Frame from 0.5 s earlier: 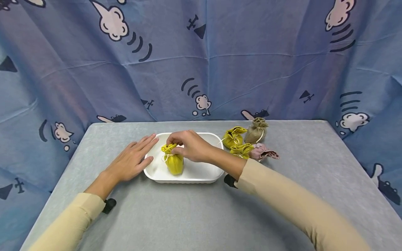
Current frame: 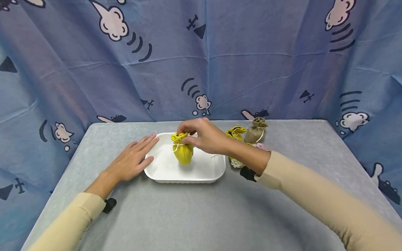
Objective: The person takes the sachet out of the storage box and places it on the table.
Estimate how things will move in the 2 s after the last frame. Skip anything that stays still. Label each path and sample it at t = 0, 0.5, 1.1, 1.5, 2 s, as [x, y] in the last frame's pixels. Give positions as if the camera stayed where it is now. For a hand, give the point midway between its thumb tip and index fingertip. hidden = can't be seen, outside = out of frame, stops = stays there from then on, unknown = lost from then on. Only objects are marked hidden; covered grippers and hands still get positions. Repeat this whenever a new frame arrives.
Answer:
yellow drawstring sachet: [183, 151] [204, 146] [235, 136] [257, 132] [277, 130]
right hand: [186, 140] [210, 135] [246, 122] [269, 119] [292, 119]

